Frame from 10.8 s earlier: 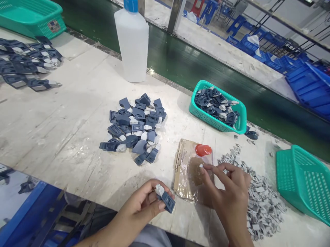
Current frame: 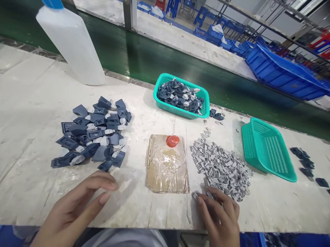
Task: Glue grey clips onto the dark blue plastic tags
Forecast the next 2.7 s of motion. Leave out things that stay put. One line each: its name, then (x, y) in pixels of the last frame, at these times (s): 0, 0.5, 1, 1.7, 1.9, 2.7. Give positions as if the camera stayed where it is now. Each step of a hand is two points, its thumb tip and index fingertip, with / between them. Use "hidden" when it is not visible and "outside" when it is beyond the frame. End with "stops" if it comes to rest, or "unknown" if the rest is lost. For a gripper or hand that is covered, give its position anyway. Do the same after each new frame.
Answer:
dark blue plastic tag: (106, 165) (109, 169) (120, 171) (133, 198) (129, 197) (138, 204)
small grey clip: (195, 196) (194, 191) (193, 186) (169, 160) (168, 160) (178, 166)

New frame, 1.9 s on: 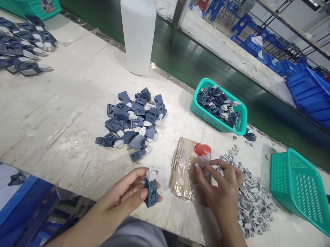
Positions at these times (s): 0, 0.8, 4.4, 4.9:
dark blue plastic tag: (151, 189) (162, 200) hidden hidden
small grey clip: (196, 165) (210, 176) hidden hidden
left hand: (148, 187)/(155, 174) (164, 206)/(166, 187) unknown
right hand: (199, 168)/(201, 166) (210, 179)/(216, 178) (226, 225)/(232, 221) unknown

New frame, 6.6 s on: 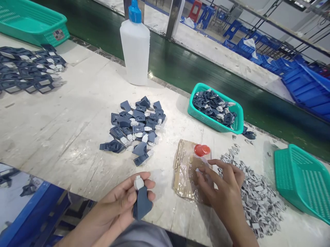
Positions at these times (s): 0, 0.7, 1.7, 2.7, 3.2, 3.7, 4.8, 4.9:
dark blue plastic tag: (141, 200) (153, 194) (157, 190) hidden hidden (57, 89) stops
small grey clip: (197, 170) (200, 170) (160, 192) hidden hidden hidden hidden hidden
dark blue plastic tag: (142, 158) (142, 158) (142, 158) (142, 158) (142, 158) (140, 149) (137, 156) (139, 168)
small grey clip: hidden hidden hidden hidden hidden (221, 209) (226, 192) (211, 176)
left hand: (136, 191)/(143, 175) (155, 190)/(158, 180) (159, 188)/(161, 184) unknown
right hand: (201, 172)/(201, 171) (206, 175)/(209, 175) (166, 203)/(160, 195) (225, 212)/(222, 203) (232, 214)/(228, 197) (222, 215)/(226, 211) (229, 195)/(230, 193) (216, 179)/(217, 178)

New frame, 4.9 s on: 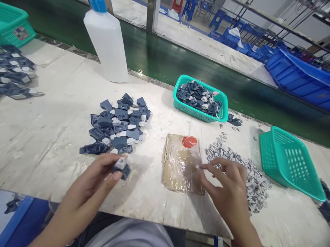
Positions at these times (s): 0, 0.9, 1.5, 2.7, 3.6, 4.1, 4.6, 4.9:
dark blue plastic tag: (122, 168) (130, 188) (151, 191) (148, 190) (73, 123) (34, 87) (42, 90) (42, 90)
small grey clip: (197, 167) (191, 159) (190, 170) (152, 191) hidden hidden hidden hidden
dark blue plastic tag: hidden hidden hidden hidden hidden hidden (111, 147) (129, 168)
left hand: (120, 170)/(124, 162) (130, 184)/(137, 174) (152, 191)/(156, 185) (151, 191)/(156, 187) unknown
right hand: (203, 170)/(203, 168) (194, 161)/(195, 159) (193, 170)/(196, 167) (162, 206)/(154, 195) (217, 190)/(217, 180) (219, 192)/(215, 180) unknown

